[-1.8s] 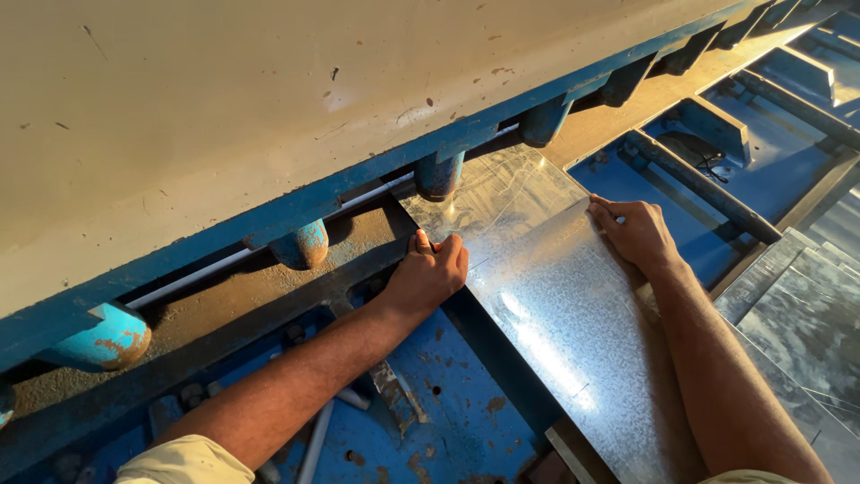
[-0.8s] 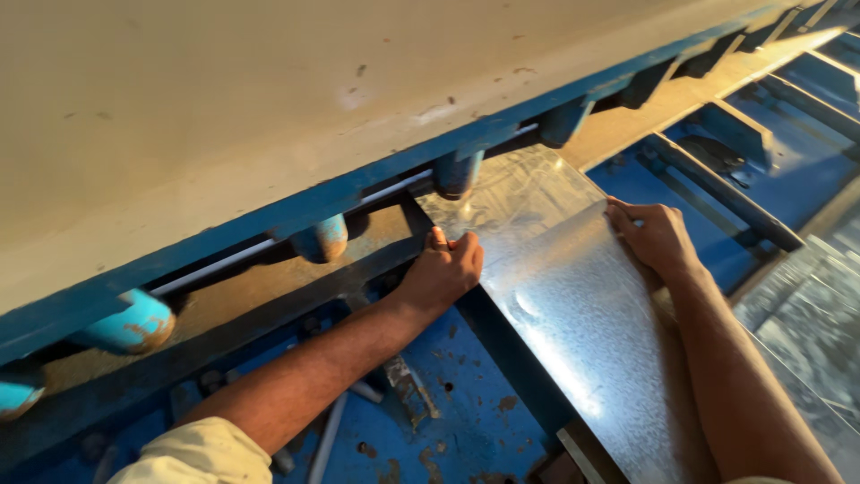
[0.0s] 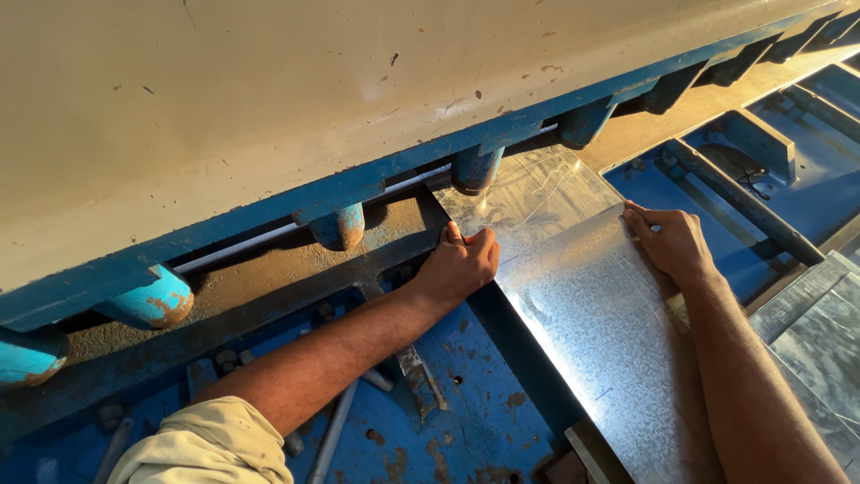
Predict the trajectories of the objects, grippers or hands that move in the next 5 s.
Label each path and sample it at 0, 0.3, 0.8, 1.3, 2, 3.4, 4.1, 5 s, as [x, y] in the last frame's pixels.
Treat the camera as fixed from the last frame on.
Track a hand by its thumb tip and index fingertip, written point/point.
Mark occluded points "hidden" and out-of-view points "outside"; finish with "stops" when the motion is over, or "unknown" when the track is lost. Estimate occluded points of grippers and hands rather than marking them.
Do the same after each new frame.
galvanized metal sheet: [585, 302] [582, 304] [590, 303] [586, 310] [601, 318] [591, 305] stops
left hand: [467, 238]/[467, 251] [464, 238]/[464, 251] [485, 254]/[478, 262] [493, 272]/[490, 272] [505, 297]/[508, 296] [479, 258]/[483, 253] [471, 246]/[472, 247] [468, 244]/[471, 245]
right hand: [627, 214]/[627, 206] [626, 215]/[626, 212] [630, 211]/[631, 199] [634, 212]/[637, 202] [665, 211]/[700, 174] [636, 236]/[643, 218] [631, 230]/[639, 211] [630, 225]/[634, 209]

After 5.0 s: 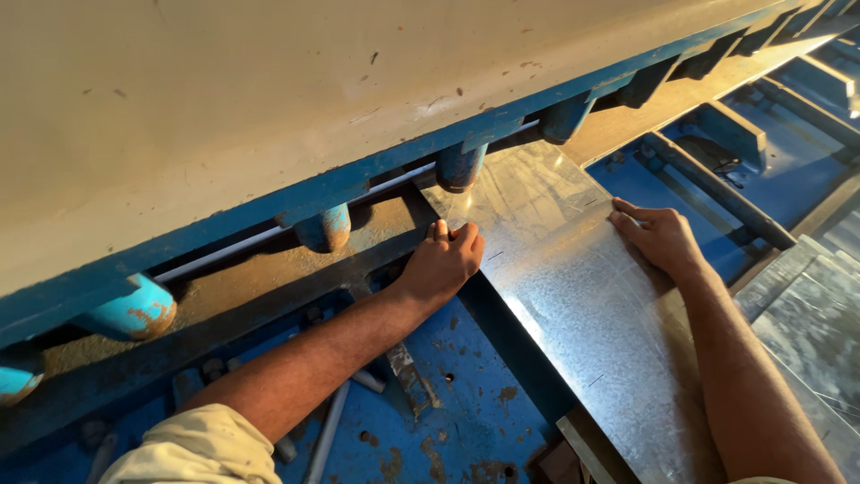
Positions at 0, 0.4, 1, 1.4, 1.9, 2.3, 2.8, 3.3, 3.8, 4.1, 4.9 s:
left hand: [455, 241]/[457, 241] [456, 241]/[458, 240] [452, 238]/[450, 243] [454, 241]/[451, 240] [462, 249]/[456, 247] [463, 250]/[459, 246] [497, 294]/[503, 290] [479, 254]/[479, 252] [480, 261]/[476, 260] [459, 239]/[455, 242] [449, 230]/[447, 238]
right hand: [613, 216]/[616, 201] [617, 218]/[619, 202] [609, 219]/[610, 202] [608, 219]/[611, 202] [609, 216]/[626, 187] [614, 212]/[630, 188] [669, 267]/[693, 217] [637, 242]/[660, 191] [623, 216]/[640, 207] [602, 202]/[644, 174] [614, 223]/[620, 204]

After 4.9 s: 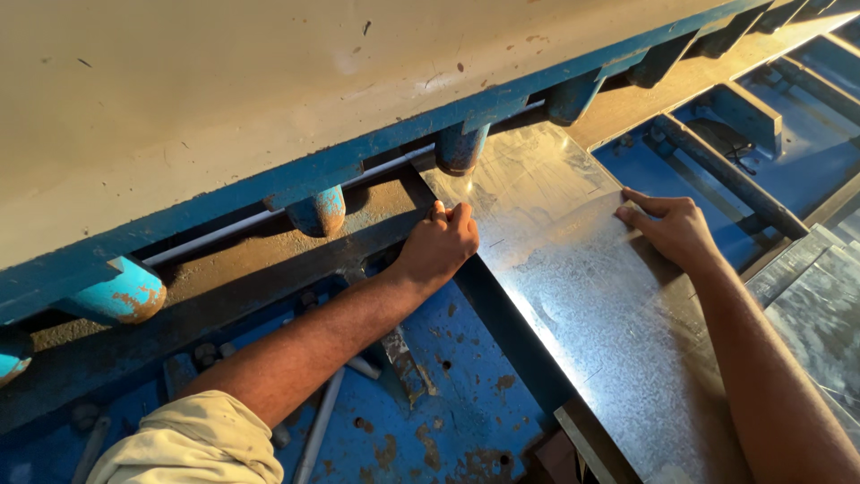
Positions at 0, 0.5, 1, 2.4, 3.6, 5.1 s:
left hand: [450, 218]/[447, 226] [449, 221]/[448, 230] [450, 219]/[448, 229] [448, 216]/[449, 224] [446, 217]/[446, 225] [471, 236]/[466, 241]
right hand: [619, 213]/[626, 193] [618, 215]/[624, 195] [619, 213]/[625, 194] [620, 211]/[625, 194] [615, 211]/[622, 193] [629, 205]/[649, 169]

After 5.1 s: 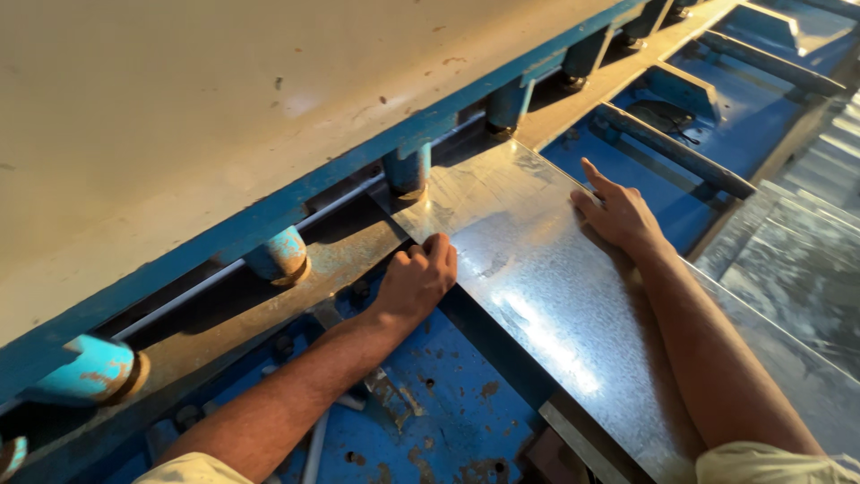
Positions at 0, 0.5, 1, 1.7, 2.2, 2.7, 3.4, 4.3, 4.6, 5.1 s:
left hand: [429, 252]/[425, 257] [478, 305]/[487, 300] [467, 279]/[467, 277] [459, 282]/[460, 280] [430, 252]/[428, 238] [425, 252]/[425, 236] stops
right hand: [575, 195]/[587, 158] [665, 247]/[677, 194] [635, 252]/[647, 194] [573, 210]/[578, 185] [563, 202]/[570, 183] [559, 196]/[564, 181] stops

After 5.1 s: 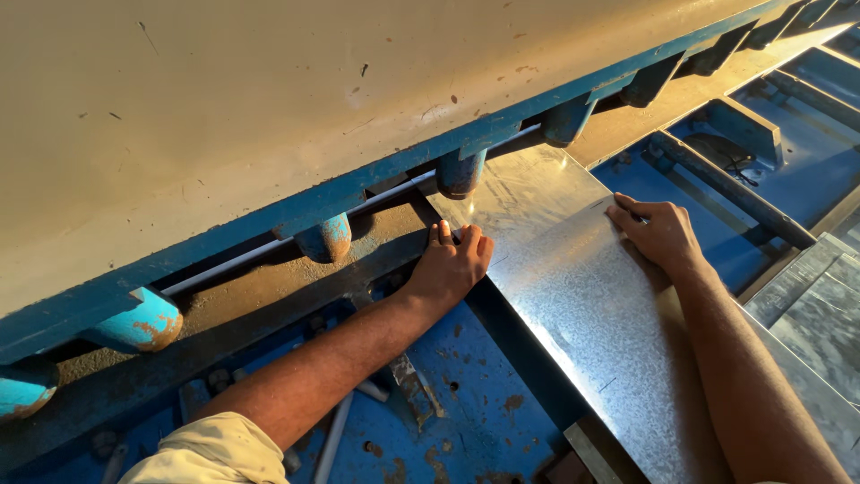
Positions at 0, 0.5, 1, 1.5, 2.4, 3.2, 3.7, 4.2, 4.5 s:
galvanized metal sheet: [580, 300] [583, 300] [584, 305] [585, 305] [599, 304] [582, 297] [573, 295] stops
left hand: [466, 248]/[469, 236] [490, 261]/[486, 258] [483, 266]/[491, 258] [481, 266]/[491, 256] [501, 293]/[509, 286] [498, 288]/[500, 284] [453, 262]/[458, 241] [452, 256]/[457, 233] [453, 255]/[455, 235]
right hand: [611, 210]/[616, 198] [613, 211]/[618, 198] [616, 211]/[620, 196] [615, 212]/[622, 193] [691, 295]/[709, 236] [649, 258]/[666, 229] [631, 238]/[640, 218] [633, 231]/[634, 216] [632, 231]/[632, 216]

